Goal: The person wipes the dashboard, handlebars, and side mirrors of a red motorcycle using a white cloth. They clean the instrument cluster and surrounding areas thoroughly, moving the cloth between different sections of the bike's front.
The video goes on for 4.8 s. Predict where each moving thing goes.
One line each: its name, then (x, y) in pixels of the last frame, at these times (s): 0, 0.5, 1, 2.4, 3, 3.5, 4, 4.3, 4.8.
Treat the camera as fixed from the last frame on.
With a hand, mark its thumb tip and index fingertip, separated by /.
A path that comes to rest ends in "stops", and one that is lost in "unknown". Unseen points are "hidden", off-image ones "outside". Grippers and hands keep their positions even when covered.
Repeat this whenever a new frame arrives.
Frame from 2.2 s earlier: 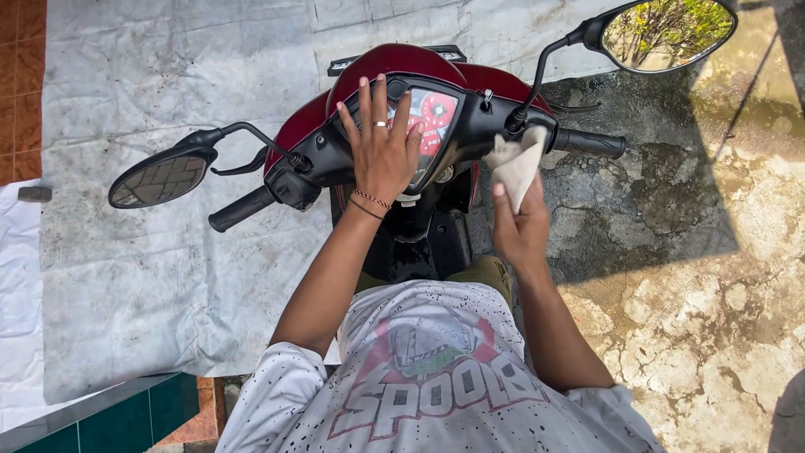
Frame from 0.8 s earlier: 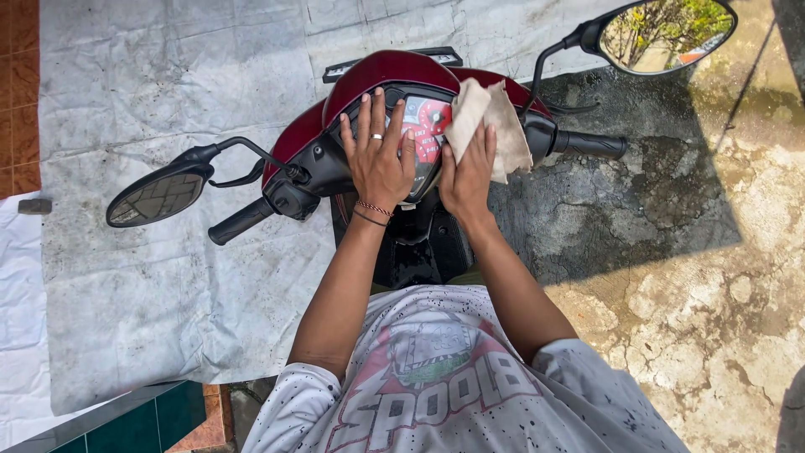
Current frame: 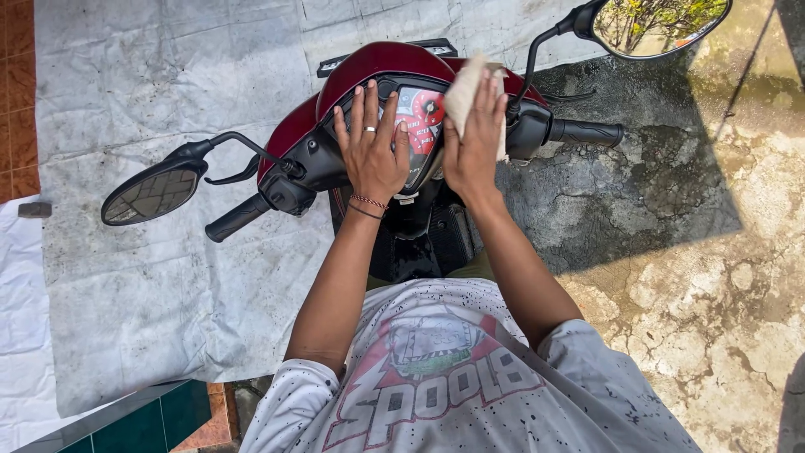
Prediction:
white cleaning cloth: (472, 98) (424, 215) (475, 117) (453, 172) (494, 120) (435, 214) (444, 115) (424, 208) (432, 69)
left hand: (404, 127)/(393, 92) (407, 125)/(396, 96) (416, 127)/(405, 95) (413, 128)/(403, 97) (412, 131)/(401, 98) (404, 130)/(398, 98) (397, 131)/(394, 101) (398, 130)/(396, 101) (359, 126)/(337, 92)
right hand: (450, 115)/(453, 82) (424, 231)/(408, 230) (444, 138)/(461, 99) (435, 194)/(428, 176) (466, 150)/(487, 107) (455, 210)/(430, 219) (415, 150)/(424, 108) (426, 227)/(411, 214) (412, 104)/(411, 79)

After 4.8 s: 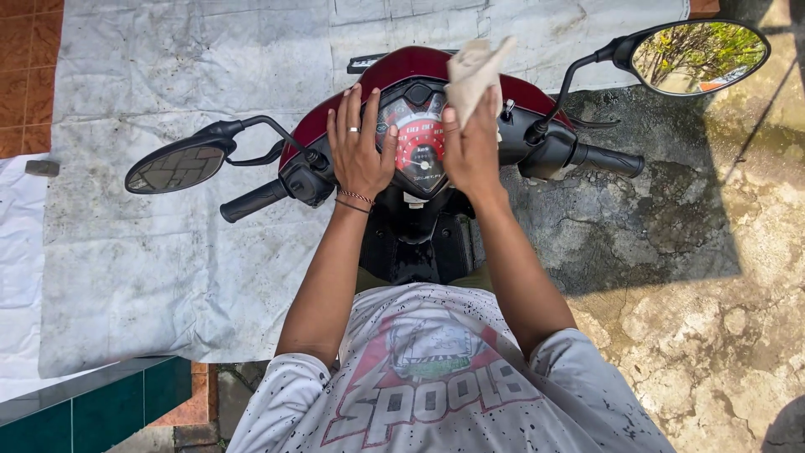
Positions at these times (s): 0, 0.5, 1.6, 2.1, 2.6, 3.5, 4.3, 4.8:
white cleaning cloth: (475, 78) (412, 226) (378, 107) (408, 192) (510, 266) (690, 446) outside (673, 448)
left hand: (393, 124)/(376, 88) (396, 126)/(382, 91) (397, 132)/(380, 99) (427, 218)/(422, 197) (493, 283)/(525, 249) (627, 425)/(631, 421) outside outside
right hand: (451, 111)/(452, 85) (430, 238)/(408, 227) (458, 136)/(462, 91) (428, 180)/(426, 145) (522, 267)/(530, 243) outside outside outside

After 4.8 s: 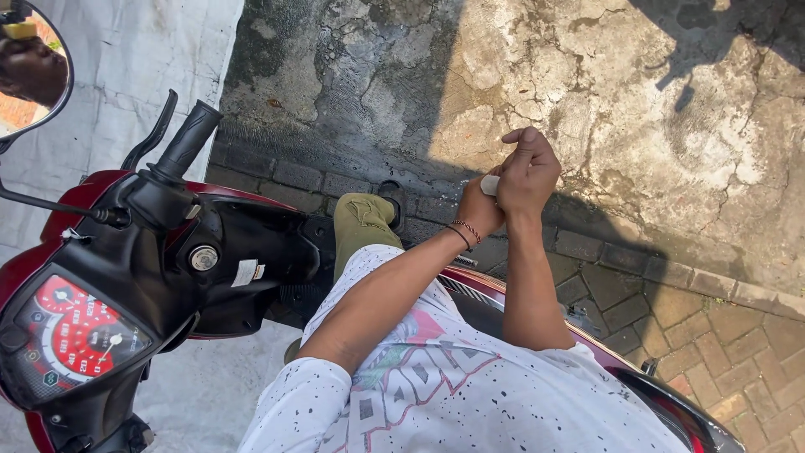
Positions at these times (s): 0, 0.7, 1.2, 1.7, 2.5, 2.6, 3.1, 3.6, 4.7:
white cleaning cloth: (492, 185) (498, 189) (508, 196) (266, 304) (207, 434) outside (142, 439) (110, 404) (142, 314)
left hand: (526, 210)/(520, 204) (528, 220)/(523, 201) (509, 223)/(499, 182) (274, 317)/(270, 295) (185, 450)/(228, 439) outside (144, 436)/(151, 421) (129, 365)/(82, 404) (135, 384)/(71, 377)
right hand: (533, 130)/(505, 142) (539, 140)/(515, 149) (526, 148)/(532, 120) (253, 311)/(244, 299) (187, 423)/(167, 416) (170, 424)/(148, 423) (103, 400)/(81, 397) (102, 372)/(85, 372) (125, 316)/(125, 304)

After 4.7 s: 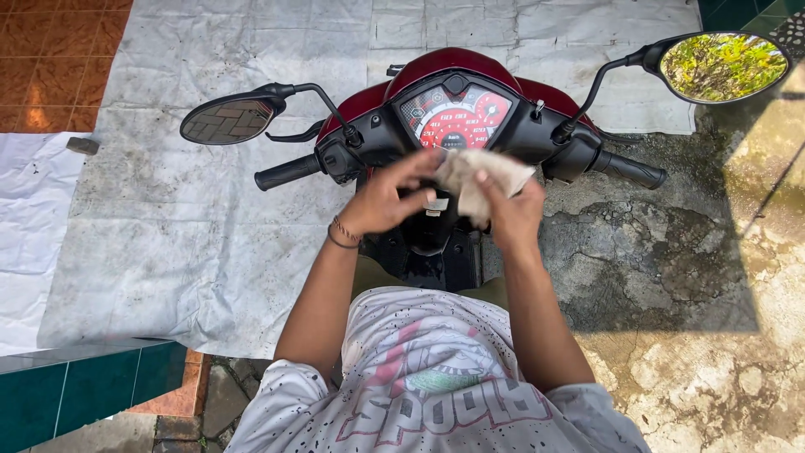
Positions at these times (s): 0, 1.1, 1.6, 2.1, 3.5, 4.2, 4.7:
white cleaning cloth: (482, 180) (440, 78) (479, 177) (444, 134) (499, 85) (550, 92) (494, 207)
left hand: (437, 197)/(441, 147) (400, 104)/(393, 79) (397, 108)/(391, 83) (401, 105)/(394, 81) (400, 107)/(392, 81) (461, 100)/(450, 68) (463, 101)/(453, 68)
right hand: (483, 170)/(487, 164) (436, 90)/(445, 63) (488, 175)/(489, 153) (426, 168)/(420, 136) (498, 93)/(514, 61) (523, 111)/(546, 81) (510, 209)/(500, 211)

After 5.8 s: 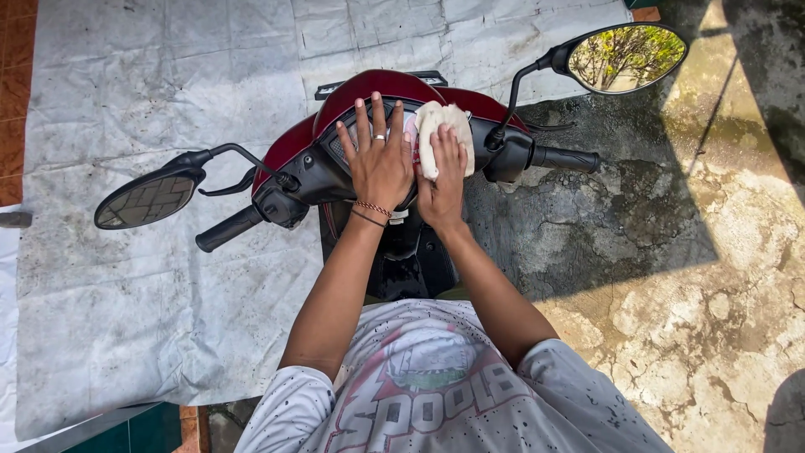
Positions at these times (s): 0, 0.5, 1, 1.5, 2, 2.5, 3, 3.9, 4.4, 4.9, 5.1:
white cleaning cloth: (444, 137) (472, 140) (407, 194) (399, 102) (417, 68) (386, 187) (339, 123) (353, 198) (474, 112) (455, 190) (442, 137)
left hand: (405, 135)/(397, 104) (381, 132)/(363, 100) (365, 126)/(361, 99) (328, 128)/(334, 91) (306, 127)/(304, 86) (304, 125)/(311, 99) (266, 183)/(252, 164) (244, 200)/(247, 180) (418, 150)/(411, 122) (401, 187)/(397, 137) (402, 201)/(381, 147)
right hand: (414, 162)/(432, 131) (470, 161)/(485, 126) (404, 228)/(392, 198) (383, 150)/(372, 109) (413, 88)/(423, 54) (382, 222)/(362, 197) (325, 154)/(304, 131) (358, 224)/(339, 201) (445, 140)/(457, 103) (469, 204)/(474, 175) (422, 169)/(427, 141)

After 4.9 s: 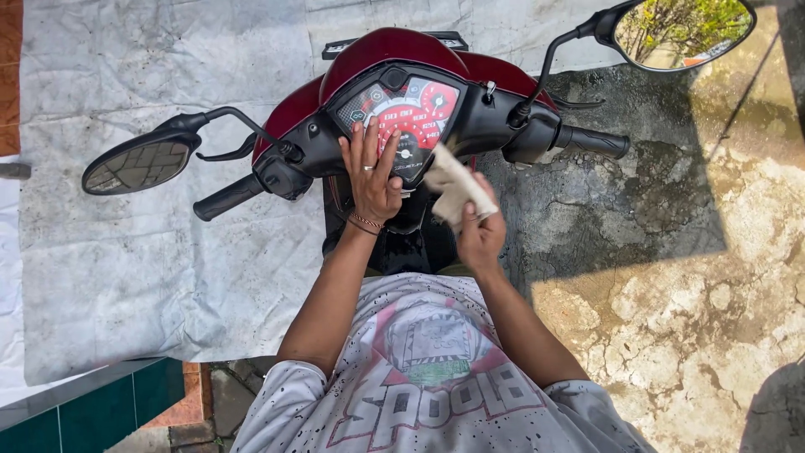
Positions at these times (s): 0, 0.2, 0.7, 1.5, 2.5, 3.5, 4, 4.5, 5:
white cleaning cloth: (458, 187) (446, 130) (454, 206) (462, 187) (434, 101) (408, 173) (376, 112) (491, 99) (463, 169)
left hand: (401, 184)/(398, 128) (401, 198)/(381, 137) (399, 204)/(384, 145) (394, 203)/(384, 150) (374, 118)/(359, 84) (366, 140)/(347, 81) (339, 157)/(307, 88) (379, 111)/(350, 73) (444, 89)/(417, 45)
right hand: (472, 204)/(479, 173) (423, 163)/(430, 135) (470, 213)/(466, 190) (467, 205)/(474, 170) (406, 142)/(407, 104) (418, 202)/(407, 179) (362, 158)/(343, 128) (512, 113)/(516, 83) (459, 191)/(464, 166)

